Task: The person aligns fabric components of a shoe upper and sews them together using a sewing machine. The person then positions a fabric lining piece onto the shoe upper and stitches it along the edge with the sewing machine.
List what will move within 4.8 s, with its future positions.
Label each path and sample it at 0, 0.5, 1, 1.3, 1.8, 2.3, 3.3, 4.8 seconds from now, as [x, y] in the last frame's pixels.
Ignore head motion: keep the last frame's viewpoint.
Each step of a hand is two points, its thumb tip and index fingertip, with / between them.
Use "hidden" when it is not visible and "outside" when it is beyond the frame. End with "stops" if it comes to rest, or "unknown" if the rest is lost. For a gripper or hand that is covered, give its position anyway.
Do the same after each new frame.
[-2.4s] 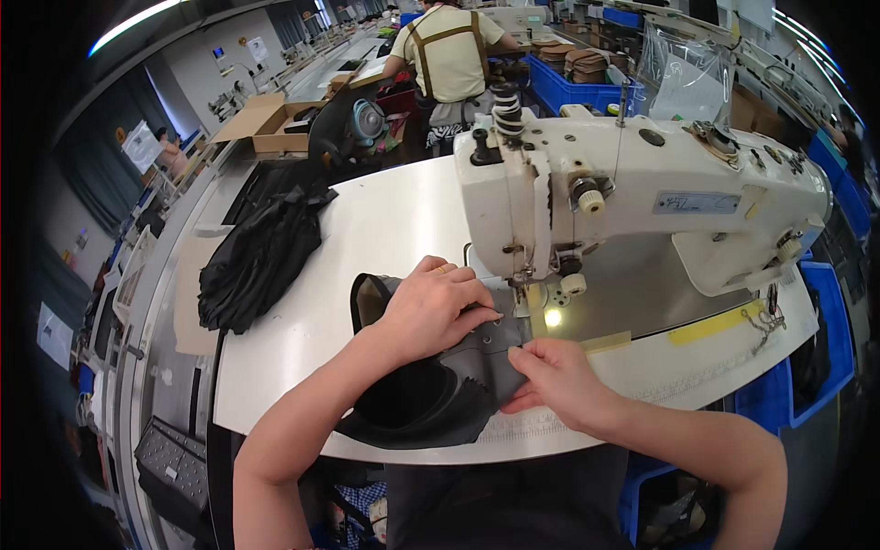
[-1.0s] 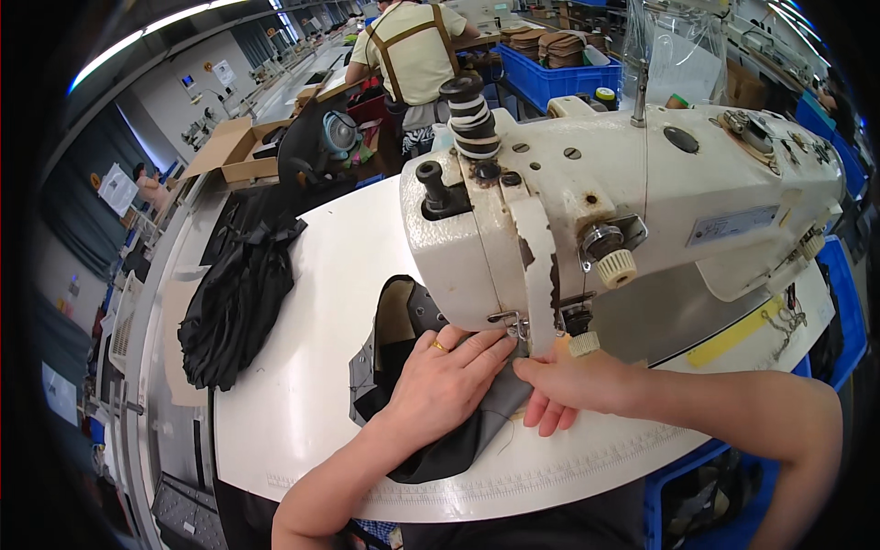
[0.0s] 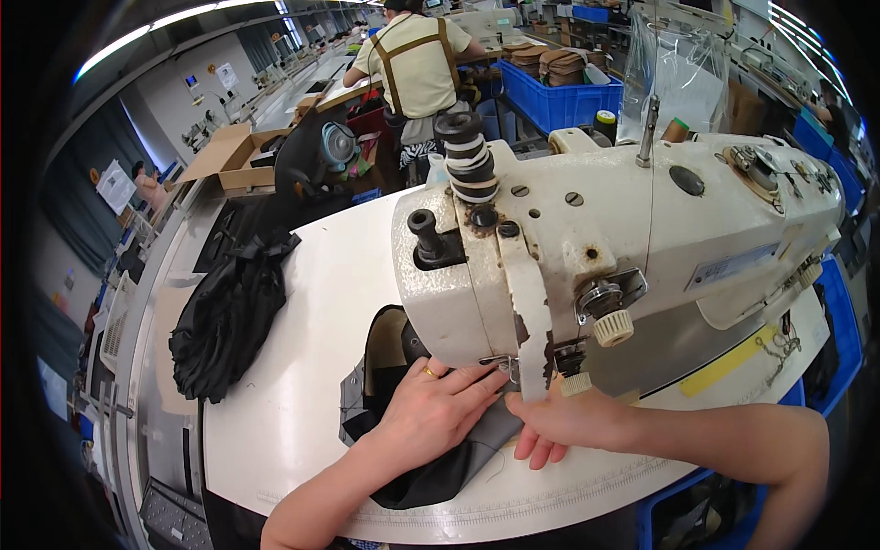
gray and black shoe upper with eyelets: [424, 410] [428, 406] [428, 406] [430, 395] [425, 396] [429, 436] [423, 443] [425, 397]
left hand: [488, 399]/[507, 372] [488, 401]/[504, 378] [485, 402]/[497, 385] [487, 389]/[499, 372] [482, 387]/[496, 370] [502, 413]/[498, 370] [496, 400]/[487, 382] [495, 396]/[502, 371]
right hand: [512, 402]/[531, 407] [514, 397]/[523, 422] [509, 392]/[518, 420] [512, 384]/[526, 416] [548, 393]/[563, 379] [549, 396]/[535, 379] [545, 402]/[535, 388] [559, 386]/[538, 371]

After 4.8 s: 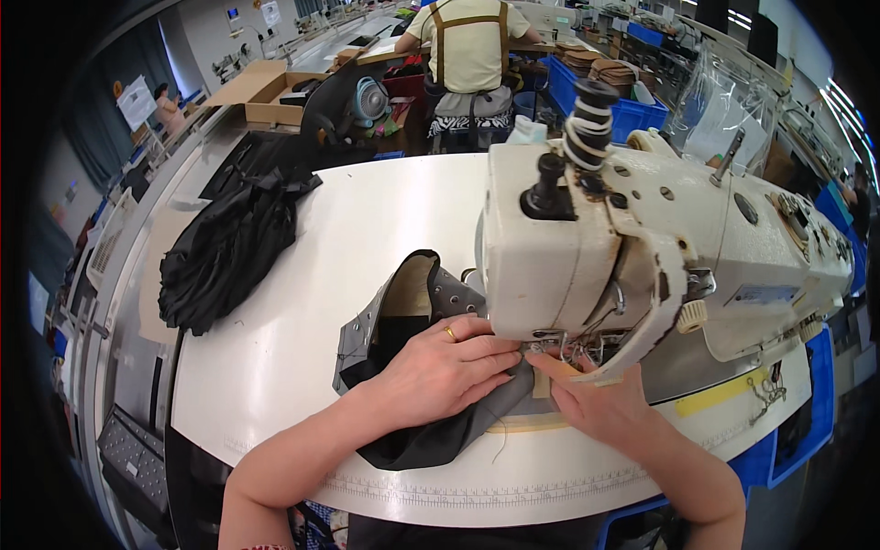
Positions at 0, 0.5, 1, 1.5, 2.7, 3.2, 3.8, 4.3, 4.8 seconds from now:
gray and black shoe upper with eyelets: [426, 368] [430, 361] [429, 355] [429, 345] [429, 311] [427, 316] [419, 196] [416, 352] [419, 366]
left hand: [500, 381]/[512, 356] [505, 370]/[515, 350] [501, 398]/[507, 371] [496, 388]/[511, 359] [501, 359]/[512, 335] [498, 366]/[511, 345] [411, 194]/[427, 174] [481, 451]/[487, 418] [505, 394]/[503, 348]
right hand: [561, 382]/[545, 362] [564, 374]/[539, 352] [555, 390]/[533, 379] [553, 380]/[533, 367] [568, 383]/[540, 366] [564, 380]/[537, 366] [555, 385]/[537, 372] [539, 410]/[508, 394] [548, 404]/[527, 379]

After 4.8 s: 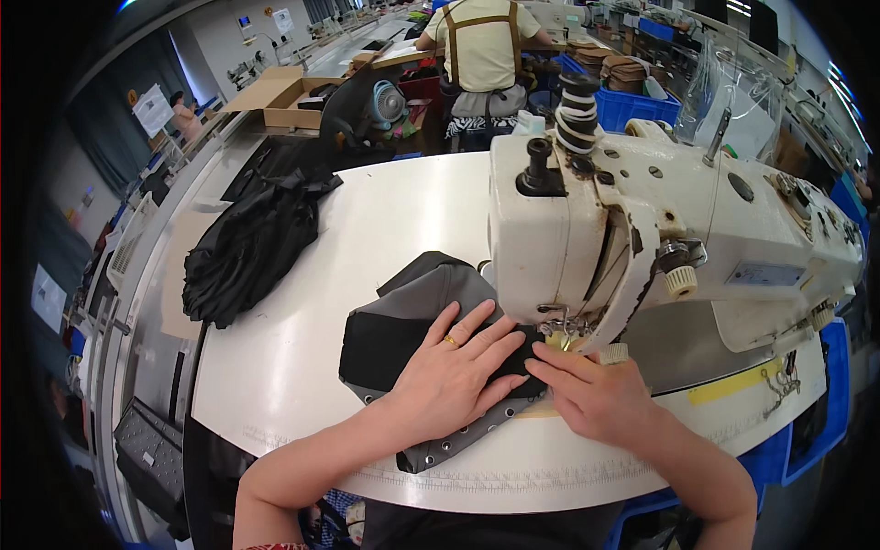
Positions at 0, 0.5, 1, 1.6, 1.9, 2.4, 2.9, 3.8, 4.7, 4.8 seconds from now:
gray and black shoe upper with eyelets: [433, 355] [431, 342] [455, 343] [417, 379] [417, 379] [417, 379] [429, 382] [443, 354] [443, 363] [443, 365]
black fabric lining piece: hidden hidden [226, 241] [375, 526] [382, 542] outside [354, 514] [398, 344] stops
left hand: [517, 383]/[515, 338] [488, 361]/[501, 335] [206, 203]/[207, 204] [385, 502]/[390, 460] [384, 500]/[385, 480] [409, 523]/[400, 501] [298, 472]/[299, 450] [491, 384]/[517, 369] [491, 385]/[519, 360] [487, 384]/[516, 362]
right hand: [560, 393]/[538, 367] [567, 399]/[540, 388] [565, 396]/[540, 387] [459, 479]/[456, 448] [456, 480]/[462, 469] [445, 520]/[438, 504] [436, 505]/[434, 462] [548, 427]/[533, 405] stops

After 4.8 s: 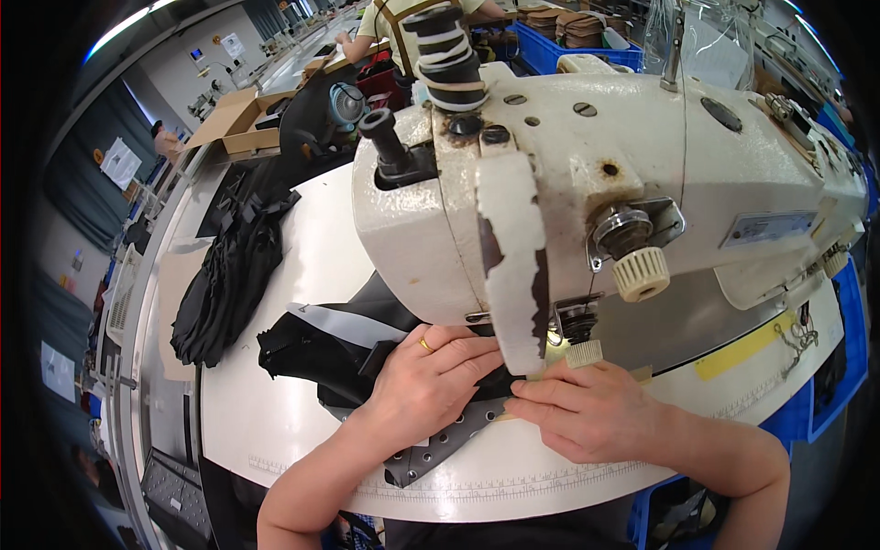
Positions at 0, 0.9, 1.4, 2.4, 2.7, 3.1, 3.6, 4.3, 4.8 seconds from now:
gray and black shoe upper with eyelets: [415, 374] [417, 363] [417, 357] [419, 346] [419, 345] [417, 339] [418, 338] [418, 328] [426, 324]
black fabric lining piece: [364, 357] [361, 357] [368, 351] [366, 329] [368, 326] [367, 319] [367, 319] [368, 304] [373, 302]
left hand: [470, 385]/[496, 358] [487, 385]/[503, 358] [488, 381]/[505, 352] [479, 366]/[505, 338] [479, 362]/[503, 336] [479, 356]/[500, 330] [486, 351]/[502, 328] [478, 344]/[495, 324] [490, 341]/[504, 319]
right hand: [547, 425]/[523, 407] [558, 379]/[533, 356] [562, 374]/[537, 351] [550, 372]/[530, 340] [547, 369]/[530, 337] [544, 363]/[530, 332] [546, 359]/[533, 329] [546, 366]/[523, 341] [548, 365]/[527, 342]

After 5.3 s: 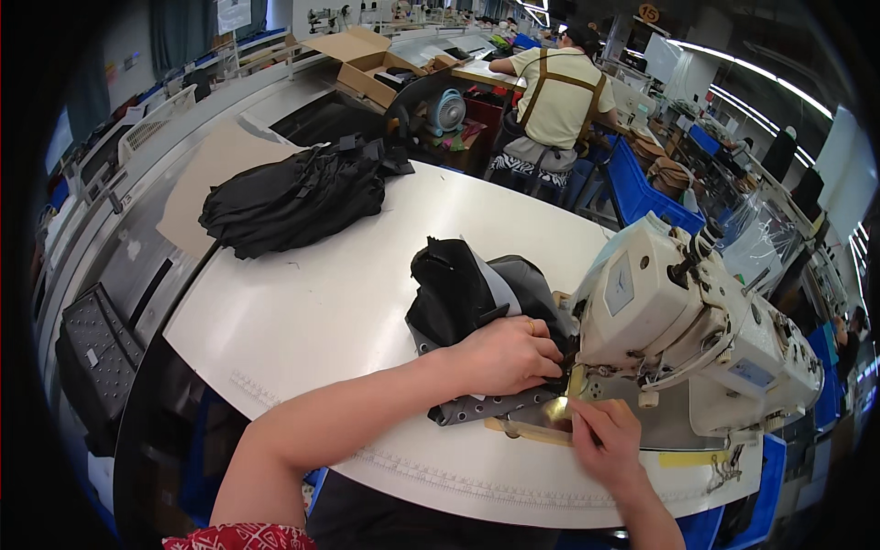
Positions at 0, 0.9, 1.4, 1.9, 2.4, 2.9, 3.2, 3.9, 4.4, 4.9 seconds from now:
gray and black shoe upper with eyelets: [495, 344] [421, 395] [430, 410] [460, 416] [509, 456] [451, 444] [442, 442] [414, 441] [250, 437] [422, 395]
black fabric lining piece: [470, 302] [536, 392] [499, 463] [511, 506] outside outside outside [442, 520] [217, 463] [431, 374]
left hand: [537, 383]/[560, 371] [444, 457]/[444, 432] [482, 420]/[505, 420] [479, 459]/[508, 429] [494, 534]/[515, 511] outside [446, 531]/[462, 516] [455, 465]/[448, 448] [284, 366]/[258, 342] [482, 424]/[515, 407]
right hand: [577, 417]/[573, 401] [567, 412]/[550, 414] [580, 524]/[575, 458] [573, 507]/[570, 489] outside/[544, 544] outside/[519, 542] [408, 371]/[407, 301] [482, 465]/[475, 442] [366, 427]/[346, 421] [515, 396]/[495, 386]

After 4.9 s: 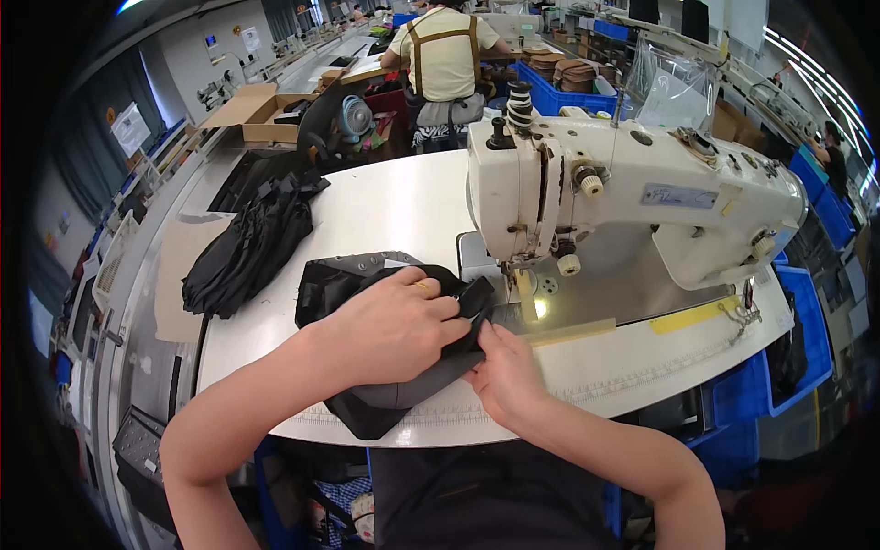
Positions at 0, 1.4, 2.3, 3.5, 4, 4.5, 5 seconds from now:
gray and black shoe upper with eyelets: [392, 351] [401, 329] [423, 321] [424, 317] [424, 314] [427, 308] [429, 310]
black fabric lining piece: [392, 330] [401, 323] [417, 313] [419, 311] [418, 309] [422, 303] [424, 302]
left hand: [444, 352]/[469, 327] [435, 333]/[469, 312] [477, 324]/[491, 298] [477, 328]/[494, 304] [488, 321]/[501, 303] [490, 314]/[504, 297] [490, 310]/[504, 293]
right hand: [479, 321]/[459, 320] [487, 323]/[464, 316] [521, 358]/[505, 338] [525, 364]/[510, 345] [550, 330]/[527, 307] [549, 326]/[527, 295] [546, 319]/[530, 295]

